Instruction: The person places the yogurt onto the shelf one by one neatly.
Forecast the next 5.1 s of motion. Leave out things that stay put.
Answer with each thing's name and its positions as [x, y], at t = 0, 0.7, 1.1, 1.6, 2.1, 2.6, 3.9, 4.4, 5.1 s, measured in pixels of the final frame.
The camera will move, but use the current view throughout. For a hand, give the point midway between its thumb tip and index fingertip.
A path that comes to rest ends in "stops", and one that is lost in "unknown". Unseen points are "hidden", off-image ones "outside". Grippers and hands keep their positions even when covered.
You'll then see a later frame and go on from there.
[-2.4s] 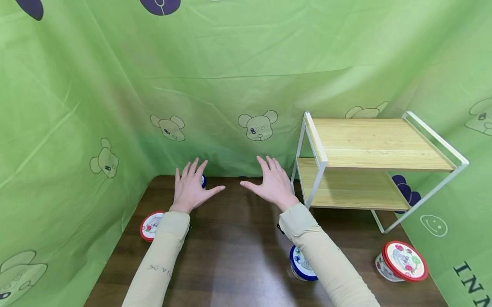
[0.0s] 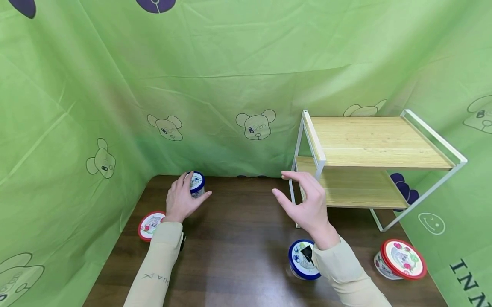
left hand: [205, 182] [203, 183] [201, 182] [202, 182] [202, 182] [200, 181] [196, 168] [200, 177] [196, 183]
right hand: [284, 182] [311, 183] [337, 177] [373, 169] [412, 163] [441, 159] [461, 157] [464, 154] [464, 151]

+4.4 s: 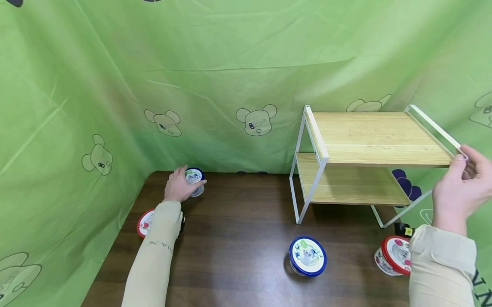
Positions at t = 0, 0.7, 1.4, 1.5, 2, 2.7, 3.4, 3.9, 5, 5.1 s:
yogurt cup with blue lid: [194, 180] [194, 180] [198, 183] [198, 183] [199, 184] [202, 183] [203, 179] [206, 175] [214, 169] [215, 168]
left hand: [199, 173] [195, 180] [197, 181] [197, 182] [199, 184] [203, 183] [206, 177] [208, 173] [218, 165] [219, 164]
right hand: [471, 151] [471, 148] [459, 150] [459, 150] [458, 150] [463, 152] [466, 152] stops

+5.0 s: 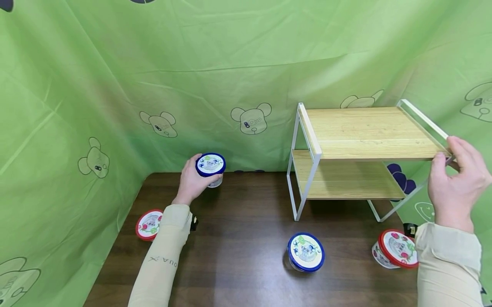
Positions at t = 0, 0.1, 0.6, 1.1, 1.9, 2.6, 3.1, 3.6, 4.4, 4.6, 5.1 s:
yogurt cup with blue lid: [211, 168] [211, 168] [216, 166] [222, 166] [227, 168] [231, 170] [233, 171] [234, 173] [239, 174] [242, 174] [248, 174]
left hand: [214, 164] [215, 164] [220, 162] [226, 163] [231, 166] [235, 167] [237, 169] [239, 170] [244, 171] [247, 171] [254, 171]

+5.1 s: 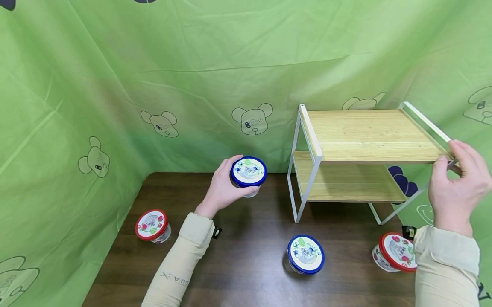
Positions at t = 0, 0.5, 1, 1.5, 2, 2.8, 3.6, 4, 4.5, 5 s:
yogurt cup with blue lid: [248, 175] [254, 176] [260, 178] [266, 179] [271, 181] [279, 186] [291, 193] [295, 196] [303, 204] [314, 211]
left hand: [255, 172] [261, 173] [266, 175] [272, 178] [278, 180] [287, 185] [298, 192] [302, 196] [311, 204] [322, 212]

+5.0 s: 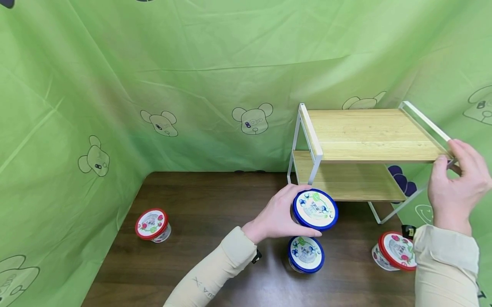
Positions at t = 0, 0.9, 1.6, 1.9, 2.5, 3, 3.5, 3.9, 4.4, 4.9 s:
yogurt cup with blue lid: [314, 211] [329, 217] [339, 215] [344, 212] [353, 198] [361, 190] [367, 183] [367, 173] [361, 154] hidden
left hand: [322, 211] [337, 218] [347, 216] [351, 213] [359, 199] [367, 191] [373, 183] [372, 173] [365, 155] unknown

